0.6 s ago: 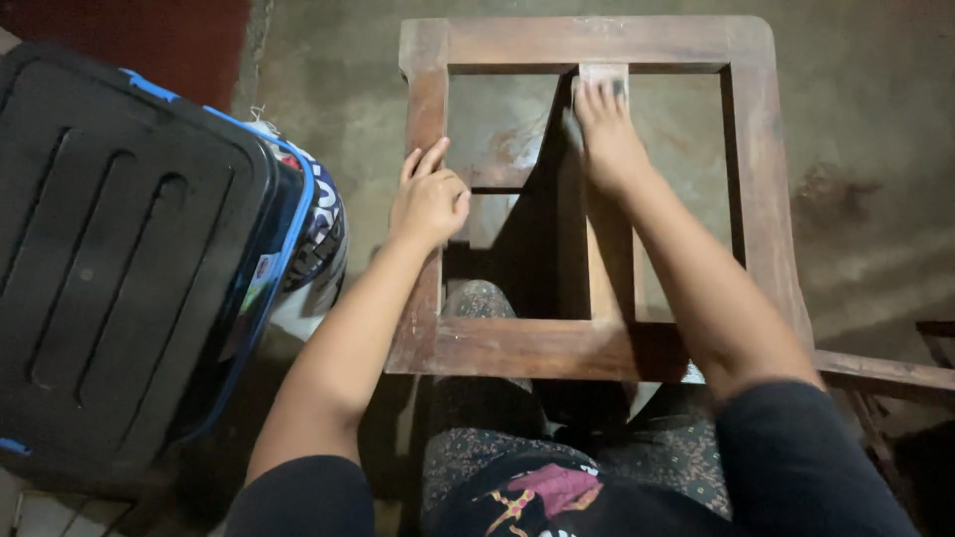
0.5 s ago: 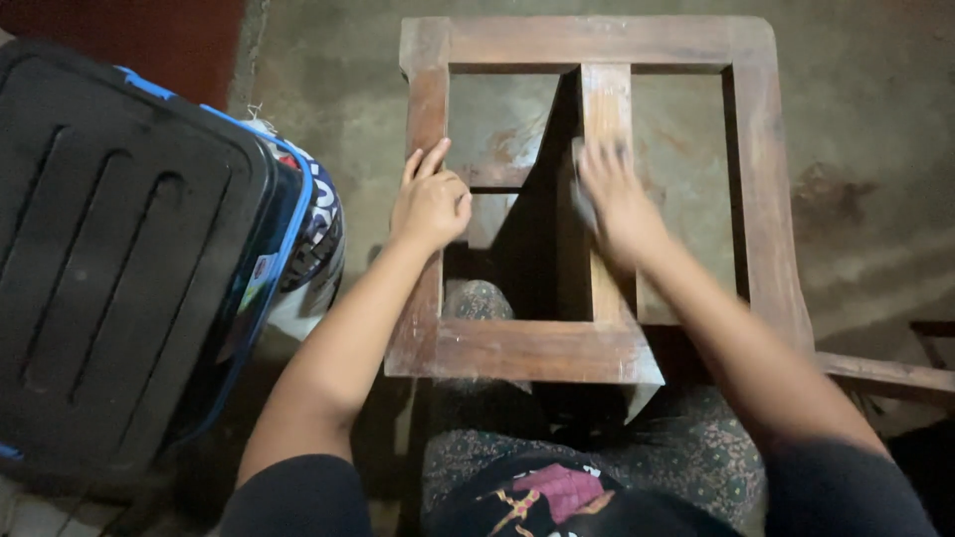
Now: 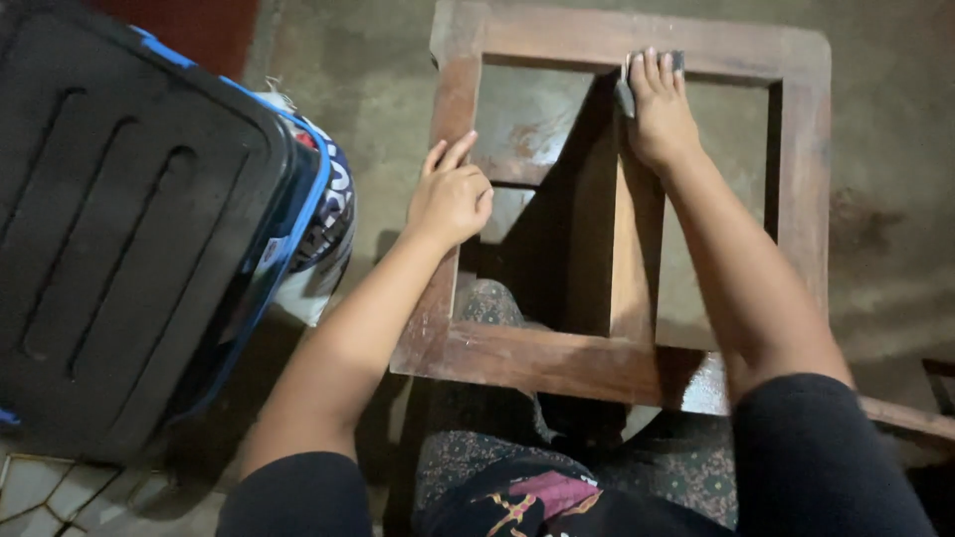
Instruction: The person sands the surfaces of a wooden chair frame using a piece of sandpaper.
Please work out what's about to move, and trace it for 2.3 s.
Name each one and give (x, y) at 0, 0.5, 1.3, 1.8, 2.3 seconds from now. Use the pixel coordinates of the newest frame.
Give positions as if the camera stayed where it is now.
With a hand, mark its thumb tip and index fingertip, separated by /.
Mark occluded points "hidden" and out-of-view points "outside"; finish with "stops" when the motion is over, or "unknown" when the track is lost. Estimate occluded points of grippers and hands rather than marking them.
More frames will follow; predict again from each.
gray piece of sandpaper: (646, 78) (623, 257) (639, 218) (651, 127) (633, 251)
right hand: (637, 117)/(637, 65) (628, 285)/(617, 231) (641, 246)/(628, 196) (629, 164)/(643, 106) (635, 280)/(644, 230)

